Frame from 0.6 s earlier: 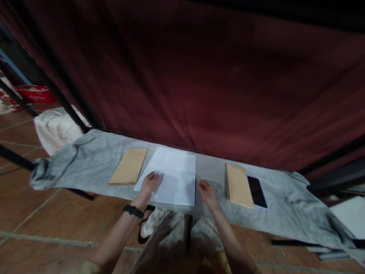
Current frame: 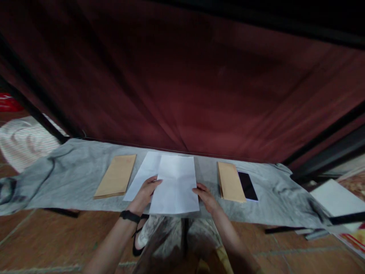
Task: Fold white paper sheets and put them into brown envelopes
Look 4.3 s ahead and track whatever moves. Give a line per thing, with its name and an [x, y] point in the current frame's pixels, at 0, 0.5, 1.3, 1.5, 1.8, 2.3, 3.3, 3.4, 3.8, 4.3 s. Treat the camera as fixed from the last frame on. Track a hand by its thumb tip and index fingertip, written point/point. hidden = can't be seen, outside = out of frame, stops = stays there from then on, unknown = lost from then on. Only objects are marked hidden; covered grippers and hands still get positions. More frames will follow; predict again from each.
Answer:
white paper sheet: [176, 183] [191, 187] [199, 167] [196, 177] [194, 181] [195, 182] [195, 180] stops
left hand: [165, 182]/[161, 181] [176, 190]/[178, 186] [181, 173]/[182, 169] [180, 182]/[184, 177] [175, 192]/[186, 184] [184, 215]/[192, 205] [189, 207]/[191, 198] [188, 207]/[191, 198] [193, 200]/[196, 191] [202, 185]/[200, 176]

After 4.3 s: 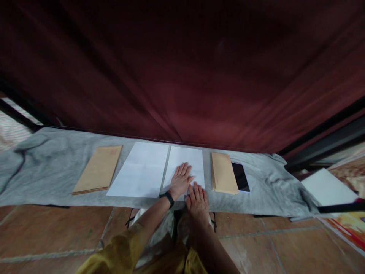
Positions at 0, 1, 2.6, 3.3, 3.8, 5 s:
white paper sheet: [186, 170] [186, 170] [183, 176] [185, 189] [185, 194] [189, 178]
left hand: [193, 177]/[191, 167] [163, 182]/[164, 172] [168, 205]/[181, 197] [159, 212]/[171, 200] [164, 206]/[172, 202] [171, 187]/[169, 191]
right hand: [189, 197]/[189, 187] [188, 198]/[188, 186] [197, 204]/[191, 193] [204, 216]/[198, 216] [207, 213]/[197, 207] [203, 195]/[200, 194]

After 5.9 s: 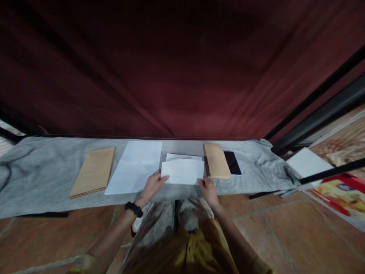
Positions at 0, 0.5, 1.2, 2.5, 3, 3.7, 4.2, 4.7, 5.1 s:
left hand: [168, 177]/[167, 182] [169, 173]/[167, 176] [169, 171]/[166, 174] [170, 169]/[165, 170] [170, 169]/[166, 169] [178, 179]/[179, 172] [178, 187]/[171, 175] [185, 191]/[185, 179] [183, 193]/[184, 182]
right hand: [199, 179]/[198, 183] [200, 179]/[200, 179] [200, 178]/[201, 178] [201, 176]/[203, 174] [180, 188]/[179, 177] [181, 189]/[180, 177] [187, 189]/[191, 177] [191, 191]/[197, 180] [184, 180]/[184, 172]

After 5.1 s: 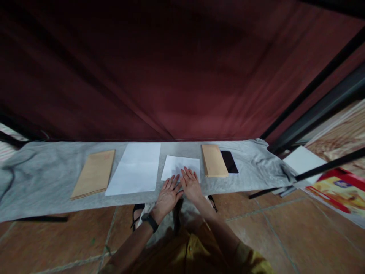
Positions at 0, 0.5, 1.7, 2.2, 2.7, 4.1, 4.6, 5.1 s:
white paper sheet: [181, 167] [182, 168] [182, 167] [180, 160] [183, 176] [182, 183] [184, 175] [184, 176]
left hand: [182, 193]/[183, 182] [178, 191]/[172, 177] [173, 181]/[180, 175] [167, 170]/[157, 157] [169, 174]/[165, 163] [171, 174]/[171, 162] [179, 195]/[186, 185] [176, 193]/[184, 187]
right hand: [183, 180]/[182, 172] [187, 179]/[189, 169] [184, 185]/[184, 175] [192, 169]/[188, 165] [195, 172]/[194, 171] unknown

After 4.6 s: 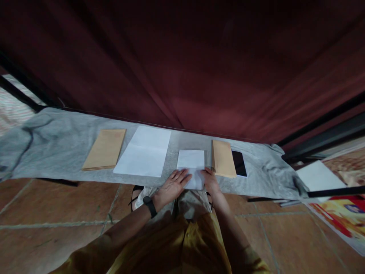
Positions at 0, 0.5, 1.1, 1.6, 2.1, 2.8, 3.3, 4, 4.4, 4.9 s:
white paper sheet: [190, 167] [191, 168] [192, 165] [191, 169] [190, 169] [191, 164] [191, 161] stops
left hand: [183, 186]/[191, 177] [181, 183]/[189, 179] [184, 180]/[193, 174] [184, 189]/[191, 181] [183, 191]/[189, 182] [180, 173]/[180, 174] [180, 163]/[177, 165] [179, 163]/[178, 157] [180, 162]/[179, 159] [180, 161]/[181, 161]
right hand: [202, 169]/[201, 170] [204, 190]/[196, 179] [202, 184]/[195, 175] [203, 190]/[195, 183] [205, 188]/[197, 183] [203, 176]/[201, 174] [203, 167]/[202, 168] [203, 165]/[203, 167] [203, 165]/[204, 164] [204, 167]/[203, 163]

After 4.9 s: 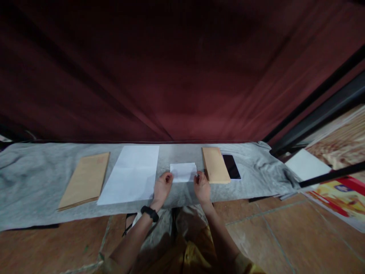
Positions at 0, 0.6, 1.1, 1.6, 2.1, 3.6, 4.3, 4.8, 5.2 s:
left hand: [172, 177]/[173, 176] [171, 178]/[172, 176] [172, 178]/[172, 175] [172, 177]/[171, 174] [172, 177]/[172, 174] [190, 196]/[189, 183] [185, 198]/[191, 186] [183, 199]/[179, 183] [183, 188]/[182, 176]
right hand: [197, 177]/[196, 174] [196, 176]/[197, 174] [196, 175]/[197, 174] [196, 176]/[197, 174] [196, 177]/[196, 171] [195, 178]/[195, 171] [181, 182]/[178, 176] [187, 182]/[188, 172] [189, 184]/[191, 173]

